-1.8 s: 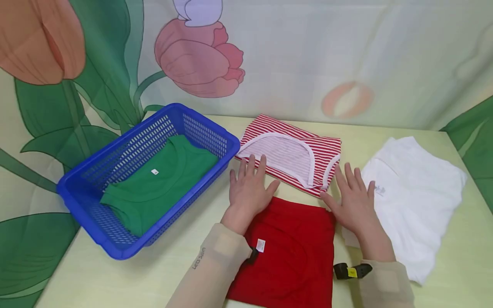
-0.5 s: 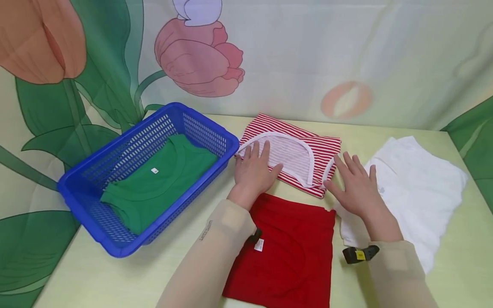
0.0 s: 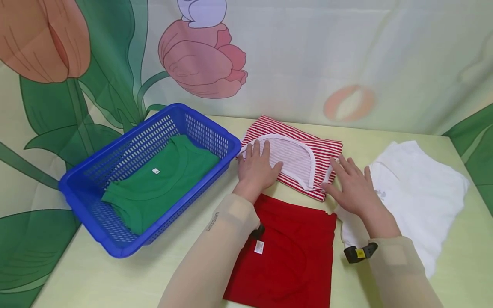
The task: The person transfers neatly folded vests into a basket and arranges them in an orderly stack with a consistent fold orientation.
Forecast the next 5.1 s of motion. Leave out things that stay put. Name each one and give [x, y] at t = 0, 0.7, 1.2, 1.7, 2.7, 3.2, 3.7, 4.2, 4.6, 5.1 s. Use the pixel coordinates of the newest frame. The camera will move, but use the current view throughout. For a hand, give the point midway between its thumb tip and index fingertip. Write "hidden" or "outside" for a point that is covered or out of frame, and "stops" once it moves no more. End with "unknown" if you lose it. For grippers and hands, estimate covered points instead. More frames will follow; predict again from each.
left hand: [266, 152] [260, 155] [261, 156] [264, 154] [294, 169] [288, 177] [281, 174] [280, 173] [303, 188] [301, 189]
right hand: [312, 170] [309, 176] [307, 180] [305, 186] [315, 161] [311, 167] [308, 173] [304, 176] [297, 150] [290, 154]

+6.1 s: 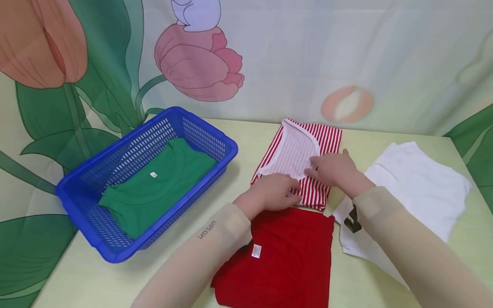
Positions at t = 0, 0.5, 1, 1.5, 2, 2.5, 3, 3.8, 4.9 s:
left hand: [289, 190] [295, 195] [289, 188] [275, 183] [269, 178] [267, 172] [262, 166] [253, 159] [267, 160]
right hand: [297, 163] [298, 154] [303, 159] [307, 167] [306, 172] [307, 172] [323, 150] [336, 150] [323, 152]

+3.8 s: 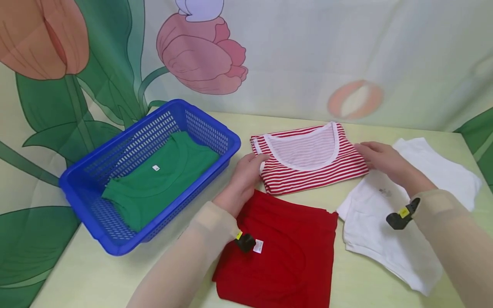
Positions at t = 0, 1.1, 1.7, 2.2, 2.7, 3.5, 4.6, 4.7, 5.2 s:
red and white striped vest: [307, 159] [310, 164] [310, 163] [312, 162] [322, 157] [320, 152] [277, 146] [273, 144] [239, 139]
left hand: [256, 154] [269, 155] [271, 154] [270, 152] [276, 143] [267, 136] [222, 127] [218, 126] [187, 126]
right hand: [341, 146] [327, 147] [326, 147] [329, 146] [338, 140] [340, 133] [311, 130] [307, 129] [279, 121]

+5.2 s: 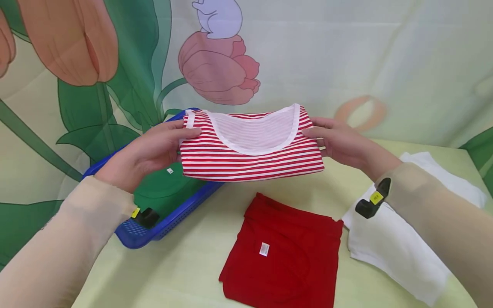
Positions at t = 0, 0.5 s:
red and white striped vest: [250, 145] [216, 146]
left hand: [203, 131] [169, 135]
right hand: [289, 130] [258, 125]

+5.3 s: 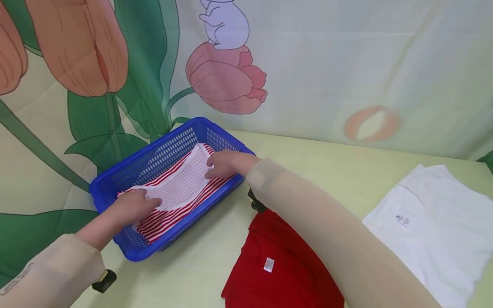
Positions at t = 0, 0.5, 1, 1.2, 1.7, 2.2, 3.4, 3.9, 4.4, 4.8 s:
folded red vest: [284, 266] [284, 266] [284, 266] [284, 266] [284, 266] [284, 266] [284, 266] [291, 277] [291, 276] [289, 268]
left hand: [158, 192] [167, 182] [186, 172] [194, 168] [218, 170] [240, 191] [260, 269] unknown
right hand: [206, 169] [206, 159] [222, 153] [231, 152] [261, 160] [285, 182] [287, 235] [285, 242] [286, 239] [286, 230]

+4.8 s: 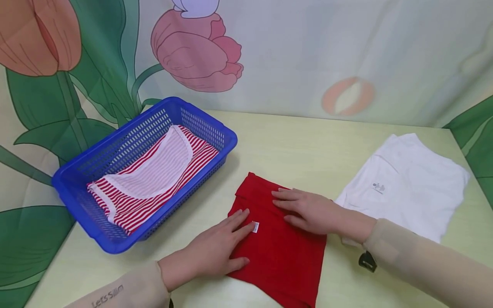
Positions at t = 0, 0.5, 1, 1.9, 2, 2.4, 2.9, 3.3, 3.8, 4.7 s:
folded red vest: [276, 237] [275, 232] [275, 231] [275, 219] [275, 218] [274, 212] [274, 212] [273, 209] [273, 204] [277, 203]
left hand: [245, 234] [245, 226] [247, 249] [243, 219] [243, 215] [243, 208] [258, 225] [257, 221] [247, 210] [230, 196]
right hand: [270, 206] [271, 201] [272, 195] [283, 194] [285, 193] [287, 192] [279, 192] [278, 195] [284, 198] [311, 177]

